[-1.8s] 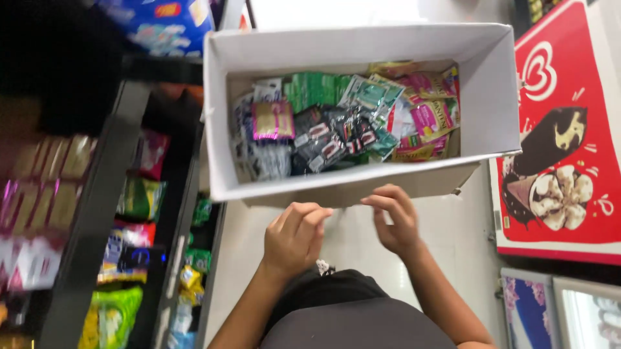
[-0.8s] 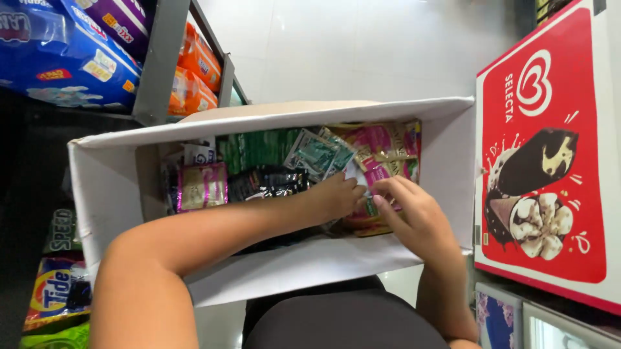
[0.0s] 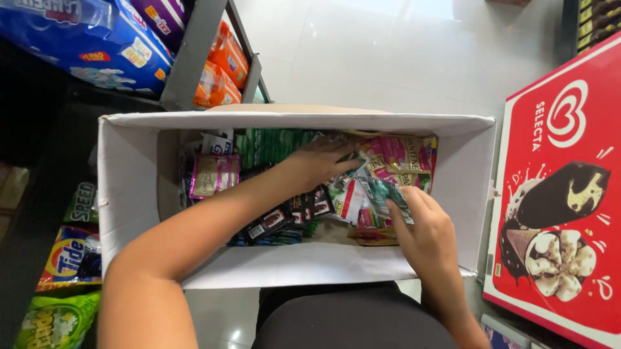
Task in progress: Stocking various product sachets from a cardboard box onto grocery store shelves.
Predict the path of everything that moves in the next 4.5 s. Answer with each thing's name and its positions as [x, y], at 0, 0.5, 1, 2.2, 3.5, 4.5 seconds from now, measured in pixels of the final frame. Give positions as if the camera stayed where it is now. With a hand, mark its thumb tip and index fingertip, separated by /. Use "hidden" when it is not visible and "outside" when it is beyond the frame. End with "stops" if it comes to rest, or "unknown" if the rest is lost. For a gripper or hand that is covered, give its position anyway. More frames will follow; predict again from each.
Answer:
teal and white Cream Silk sachet: [386, 197] [384, 200] [379, 203] [402, 188] [293, 268] outside
teal and white Cream Silk sachet: hidden hidden hidden hidden [183, 306] outside
teal and white Cream Silk sachet: hidden hidden hidden [325, 178] [192, 306] outside
left hand: [328, 169]/[356, 158] [324, 176]/[352, 156] [330, 179]/[352, 153] [305, 175]/[330, 163] [196, 324]/[183, 313] outside
right hand: [391, 202]/[396, 192] [390, 207]/[396, 197] [383, 214]/[390, 202] [401, 201]/[409, 198] [297, 301]/[296, 276] outside

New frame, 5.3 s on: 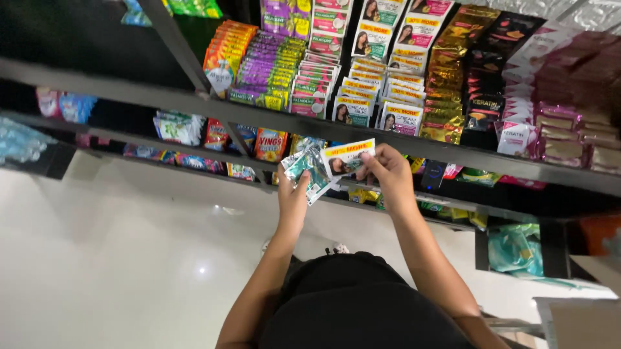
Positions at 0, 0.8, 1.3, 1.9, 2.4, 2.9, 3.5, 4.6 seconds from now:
teal and white Cream Silk sachet: [349, 160] [318, 162] [351, 108] [353, 109] [350, 105] [350, 105] hidden hidden
teal and white Cream Silk sachet: [307, 171] [292, 148] [296, 152] [291, 148] [316, 134] [382, 109] [353, 101] hidden
teal and white Cream Silk sachet: hidden hidden hidden hidden hidden [313, 147] [307, 152] [346, 118]
teal and white Cream Silk sachet: [310, 178] [290, 154] [300, 161] [297, 157] [309, 147] [303, 152] [298, 156] [303, 141]
left hand: [307, 174]/[294, 158] [304, 155]/[297, 136] [298, 151]/[292, 138] [295, 147]/[287, 135] [309, 145]/[299, 127] [301, 148]/[296, 134] [297, 154]/[291, 143] [301, 138]/[295, 128]
right hand: [364, 157]/[365, 161] [333, 152]/[336, 146] [370, 91]/[370, 90] [349, 114]/[348, 118] [323, 141]/[335, 132] [376, 116]/[377, 111] [359, 84]/[365, 89] [348, 123]/[355, 119]

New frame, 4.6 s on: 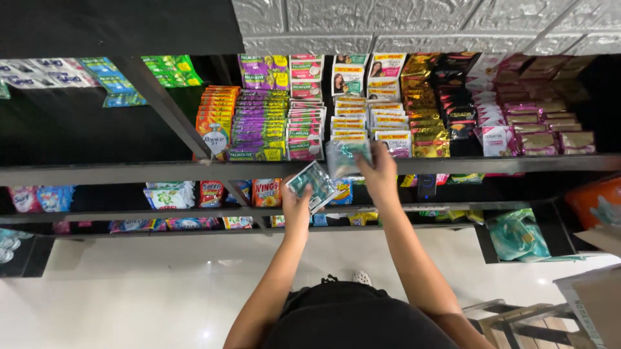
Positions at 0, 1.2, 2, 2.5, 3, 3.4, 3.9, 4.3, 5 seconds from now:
teal and white Cream Silk sachet: [311, 187] [312, 210] [317, 196] [320, 173] [349, 138] [350, 145] [348, 147] [348, 147] hidden
left hand: [309, 185]/[299, 176] [314, 206]/[304, 194] [312, 190]/[305, 181] [316, 172]/[308, 164] [321, 144]/[322, 141] [332, 145]/[329, 133] [339, 150]/[332, 141] [350, 241]/[356, 226] outside
right hand: [351, 162]/[356, 157] [354, 135]/[354, 132] [344, 145]/[339, 141] [353, 128]/[350, 120] [357, 134]/[359, 127] [357, 149]/[360, 129] [348, 157]/[349, 153] [376, 251]/[379, 235] outside

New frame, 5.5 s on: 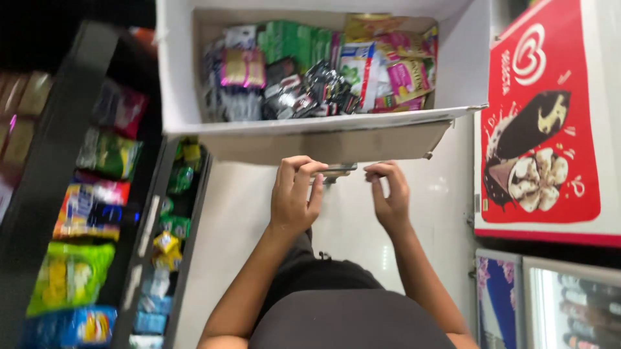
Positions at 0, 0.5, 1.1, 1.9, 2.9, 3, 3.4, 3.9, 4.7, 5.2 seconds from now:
pink Palmolive sachet: hidden hidden hidden hidden [430, 39] [448, 41] [416, 113] [274, 228] outside outside
pink Palmolive sachet: hidden hidden hidden hidden [416, 61] [433, 66] [404, 129] [258, 253] outside outside
pink and gold Pantene sachet: [409, 78] [409, 78] [409, 78] [405, 94] [405, 108] stops
left hand: [321, 177]/[321, 166] [323, 78]/[319, 57] [359, 86]/[352, 67] [413, 113]/[407, 113] [410, 50]/[428, 23] [427, 59]/[448, 26] [405, 129]/[417, 109] [270, 244]/[251, 232] outside outside
right hand: [375, 177]/[370, 170] [428, 80]/[424, 75] [456, 32]/[453, 32] [456, 40]/[455, 39] [477, 35]/[480, 14] [480, 35]/[479, 21] [444, 118]/[442, 107] [282, 208]/[287, 208] outside outside

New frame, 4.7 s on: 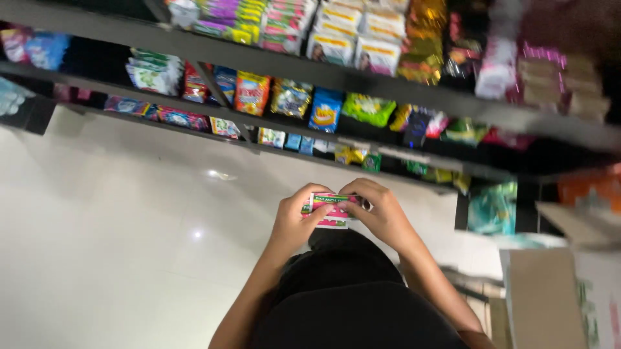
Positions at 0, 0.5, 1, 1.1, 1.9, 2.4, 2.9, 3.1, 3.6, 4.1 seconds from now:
pink Palmolive sachet: [333, 206] [304, 50] [279, 42] [279, 43] [250, 18] hidden hidden hidden hidden hidden
pink Palmolive sachet: [326, 215] [272, 141] [209, 108] [209, 105] [239, 69] [279, 39] [280, 44] stops
left hand: [330, 204]/[327, 193] [264, 138]/[260, 122] [200, 102]/[195, 86] [198, 100]/[194, 84] [229, 69]/[221, 47] [238, 75]/[240, 69] [264, 103]/[266, 98] [268, 99]/[268, 96] [440, 247]/[448, 240] outside
right hand: [343, 207]/[342, 196] [317, 47]/[320, 36] [277, 50]/[278, 28] [274, 53]/[271, 32] [234, 49]/[237, 36] [280, 35]/[284, 25] [272, 39]/[272, 35] [279, 88]/[276, 83] [462, 295]/[461, 291] outside

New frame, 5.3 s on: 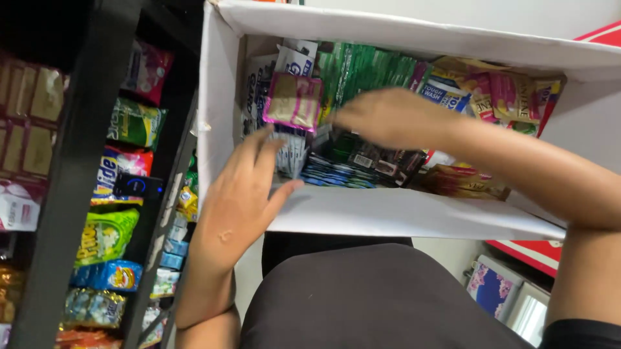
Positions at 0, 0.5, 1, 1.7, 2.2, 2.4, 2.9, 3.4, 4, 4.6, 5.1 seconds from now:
black Keratin sachet: hidden hidden [372, 153] [256, 333] outside outside outside [0, 239] [18, 240] [18, 240] hidden
black Keratin sachet: hidden [335, 145] [299, 178] outside outside outside [90, 331] [72, 311] [54, 319] [43, 318] outside
bunch of black Keratin sachets: hidden [333, 150] [298, 196] outside outside outside outside [72, 333] [49, 345] [35, 347] [11, 342]
left hand: [301, 183]/[283, 141] [322, 165]/[318, 133] [290, 192]/[277, 175] outside/[229, 346] outside outside [90, 344]/[65, 346] [72, 325]/[54, 328] [49, 338]/[34, 335] [40, 342]/[23, 339] [23, 330]/[3, 332]
right hand: [360, 133]/[332, 117] [367, 131]/[361, 105] [386, 156]/[374, 144] outside outside outside outside outside outside outside outside

